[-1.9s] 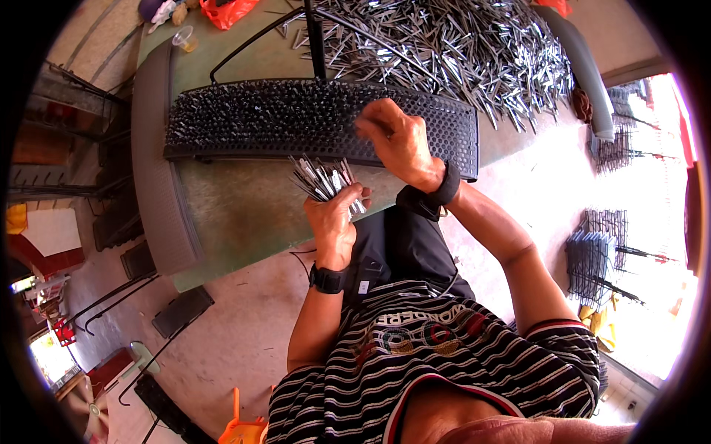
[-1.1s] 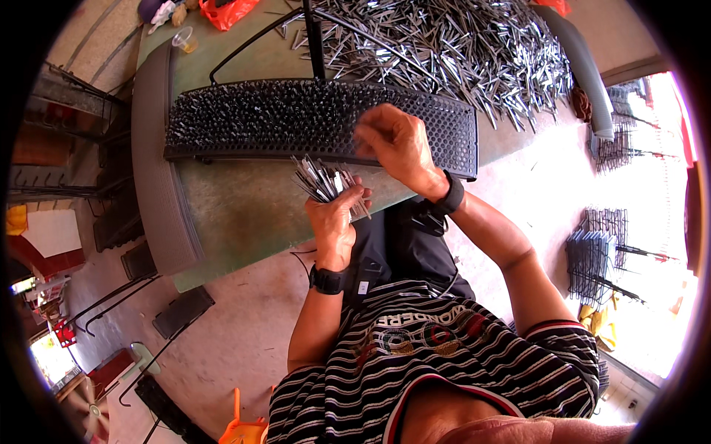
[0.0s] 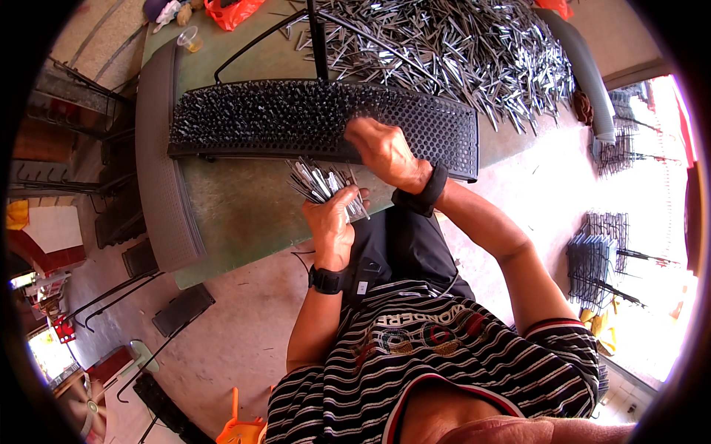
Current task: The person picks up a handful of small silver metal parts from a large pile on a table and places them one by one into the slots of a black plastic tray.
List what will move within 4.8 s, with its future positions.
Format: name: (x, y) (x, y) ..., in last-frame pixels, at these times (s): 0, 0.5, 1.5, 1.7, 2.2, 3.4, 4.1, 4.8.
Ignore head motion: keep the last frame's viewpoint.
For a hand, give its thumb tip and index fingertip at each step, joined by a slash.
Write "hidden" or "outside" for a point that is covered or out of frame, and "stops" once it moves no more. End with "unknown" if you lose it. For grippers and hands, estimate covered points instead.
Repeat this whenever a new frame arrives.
handful of thin silver metal parts: (328, 186) (326, 187) (338, 182) (336, 182) (343, 178) (340, 182) (336, 181) (331, 184)
left hand: (354, 187)/(345, 181) (353, 187)/(346, 180) (367, 186)/(357, 173) (364, 187)/(353, 173) (376, 183)/(365, 172) (368, 183)/(361, 175) (363, 182)/(353, 175) (357, 184)/(350, 178)
right hand: (349, 136)/(351, 130) (355, 137)/(357, 133) (381, 115)/(383, 112) (375, 117)/(376, 112) (378, 133)/(378, 130) (384, 135)/(385, 135) (371, 126)/(369, 124) (375, 121)/(377, 113)

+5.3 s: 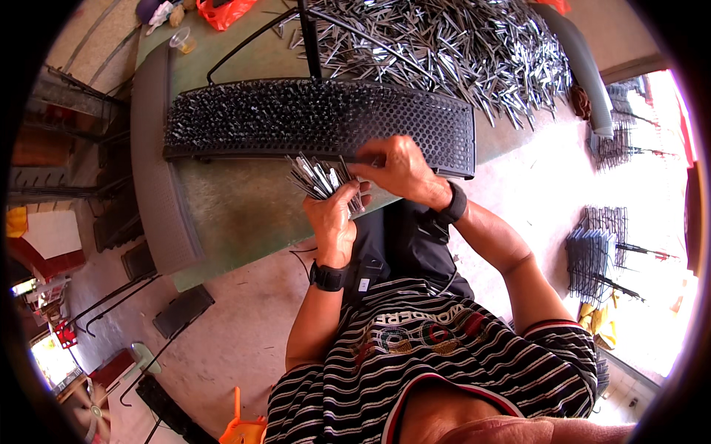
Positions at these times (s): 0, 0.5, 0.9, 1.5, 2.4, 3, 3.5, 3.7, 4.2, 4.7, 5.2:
handful of thin silver metal parts: (327, 182) (325, 184) (332, 180) (322, 185) (324, 179) (351, 168) (356, 165) (356, 165) (365, 164) stops
thin silver metal part: hidden hidden hidden hidden hidden (393, 159) (390, 162) (392, 160) (412, 153) hidden hidden
left hand: (356, 181)/(347, 174) (354, 185)/(346, 177) (363, 183)/(353, 173) (348, 183)/(341, 174) (351, 178)/(344, 169) (382, 170)/(374, 159) (391, 169)/(383, 160) (389, 169)/(381, 159) (396, 172)/(386, 161) (389, 173)/(383, 164) (396, 172)/(388, 160)
right hand: (360, 159)/(364, 148) (360, 132)/(360, 127) (355, 157)/(357, 153) (362, 127)/(361, 123) (389, 229)/(376, 223) (393, 130)/(393, 130) (393, 146)/(390, 145) (399, 145)/(394, 143) (424, 130)/(420, 125) (429, 88)/(430, 83) (408, 127)/(407, 127)

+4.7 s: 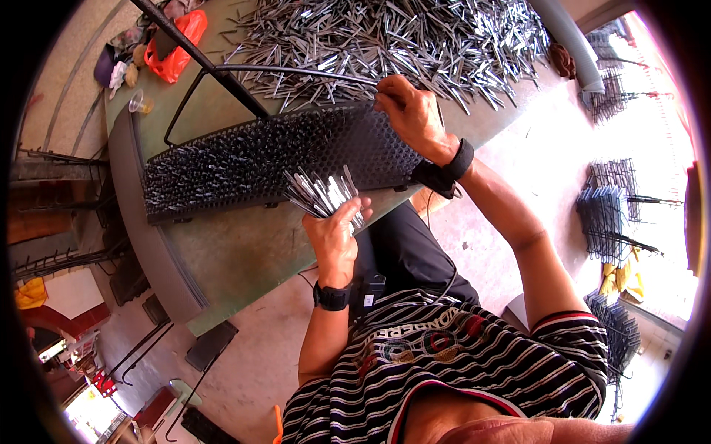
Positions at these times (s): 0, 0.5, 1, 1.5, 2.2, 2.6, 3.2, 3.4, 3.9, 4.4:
handful of thin silver metal parts: (327, 196) (332, 195) (323, 198) (325, 197) (321, 199) (320, 198) (316, 198) stops
left hand: (357, 199)/(349, 192) (363, 197)/(353, 186) (353, 199)/(344, 189) (359, 200)/(347, 184) (356, 199)/(343, 186) (354, 199)/(338, 182) (346, 203)/(336, 193) (344, 200)/(334, 191) (351, 199)/(340, 190) (342, 203)/(331, 194)
right hand: (381, 96)/(380, 91) (364, 148)/(364, 147) (373, 108)/(371, 103) (366, 131)/(368, 125) (350, 173)/(352, 166) (350, 177)/(355, 179) (348, 114)/(347, 106) (346, 120)/(346, 114) (351, 134)/(350, 133) (338, 123)/(342, 121)

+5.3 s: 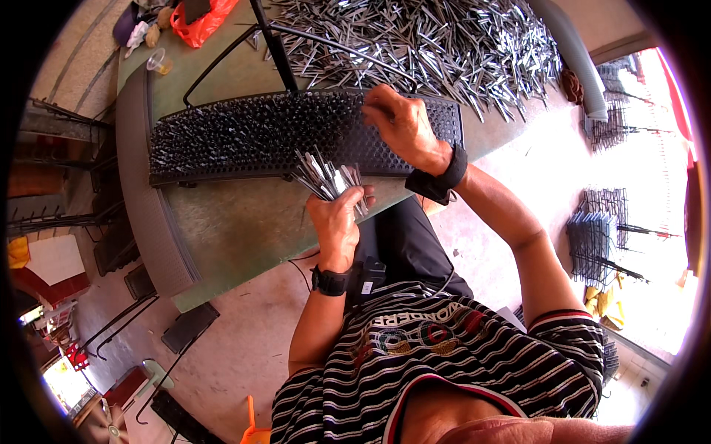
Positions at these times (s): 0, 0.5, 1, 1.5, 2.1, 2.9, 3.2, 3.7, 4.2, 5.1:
handful of thin silver metal parts: (331, 182) (332, 182) (343, 182) (342, 186) (330, 186) (328, 185) (329, 185) (340, 192) (345, 193) (324, 190)
left hand: (360, 188)/(348, 172) (360, 190)/(349, 175) (374, 192)/(366, 179) (371, 194)/(363, 181) (363, 187)/(352, 176) (358, 186)/(347, 174) (360, 187)/(350, 176) (370, 201)/(364, 186) (371, 201)/(365, 187) (352, 190)/(344, 183)
right hand: (368, 109)/(372, 101) (367, 112)/(367, 105) (360, 168)/(360, 164) (375, 108)/(373, 102) (365, 150)/(366, 146) (366, 122)/(364, 120) (365, 122)/(361, 118) (356, 144)/(357, 146) (373, 118)/(371, 110) (358, 149)/(357, 150)

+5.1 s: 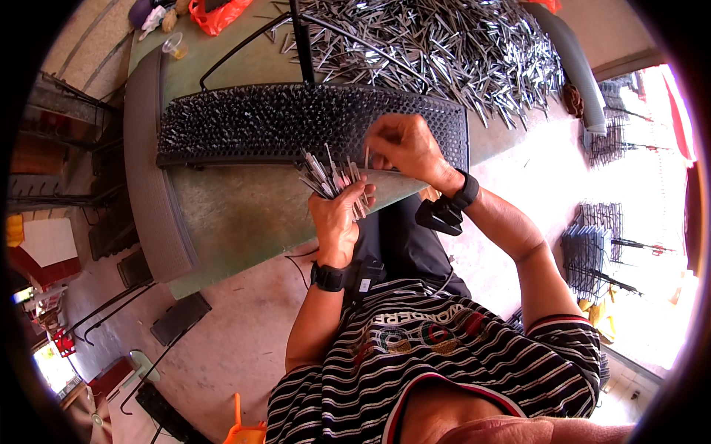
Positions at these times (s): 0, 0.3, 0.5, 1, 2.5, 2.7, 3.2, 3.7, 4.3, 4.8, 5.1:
handful of thin silver metal parts: (334, 180) (331, 181) (331, 182) (334, 182) (331, 184) (339, 183) (345, 181) (340, 185) (350, 194) (400, 194) (410, 167)
left hand: (362, 182)/(354, 175) (356, 183)/(350, 177) (354, 183)/(349, 177) (362, 183)/(355, 175) (359, 184)/(351, 177) (369, 188)/(361, 180) (372, 186)/(365, 181) (366, 190)/(361, 185) (379, 201)/(373, 195) (427, 200)/(425, 192) (442, 171)/(433, 154)
right hand: (371, 142)/(370, 143) (373, 119)/(374, 112) (372, 121)/(370, 114) (363, 157)/(364, 157) (361, 137)/(360, 131) (354, 149)/(354, 144) (355, 148)/(361, 155) (362, 131)/(368, 121) (361, 125)/(344, 131) (415, 154)/(397, 146) (448, 166)/(415, 164)

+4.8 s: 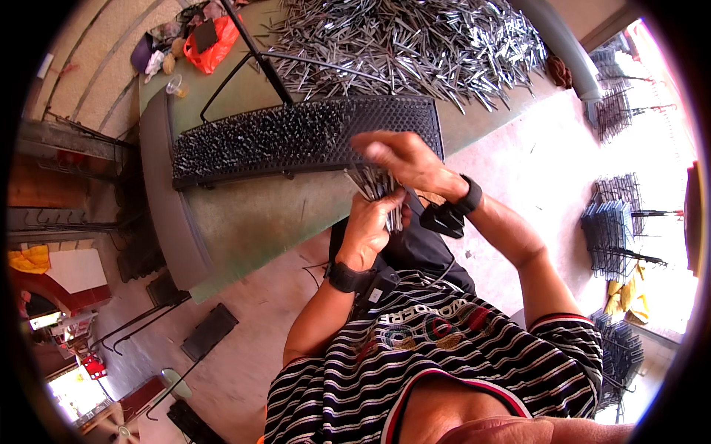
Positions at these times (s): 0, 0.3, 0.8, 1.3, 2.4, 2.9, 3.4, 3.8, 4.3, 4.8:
handful of thin silver metal parts: (375, 186) (381, 160) (362, 165) (360, 161) (345, 165) (348, 169) (344, 172) (338, 174) (326, 170) (339, 174)
left hand: (401, 188)/(400, 182) (410, 159)/(400, 145) (393, 166)/(387, 159) (391, 160)/(384, 153) (372, 159)/(364, 152) (373, 164)/(366, 157) (368, 168)/(362, 159) (364, 168)/(356, 160) (353, 162)/(344, 154) (371, 169)/(364, 158)
right hand: (376, 147)/(365, 144) (421, 155)/(389, 158) (388, 146)/(383, 151) (390, 132)/(390, 135) (376, 96)/(377, 92) (375, 97)/(381, 94) (372, 92)/(382, 92) (380, 101)/(386, 98) (390, 124)/(378, 127) (366, 155)/(355, 164)

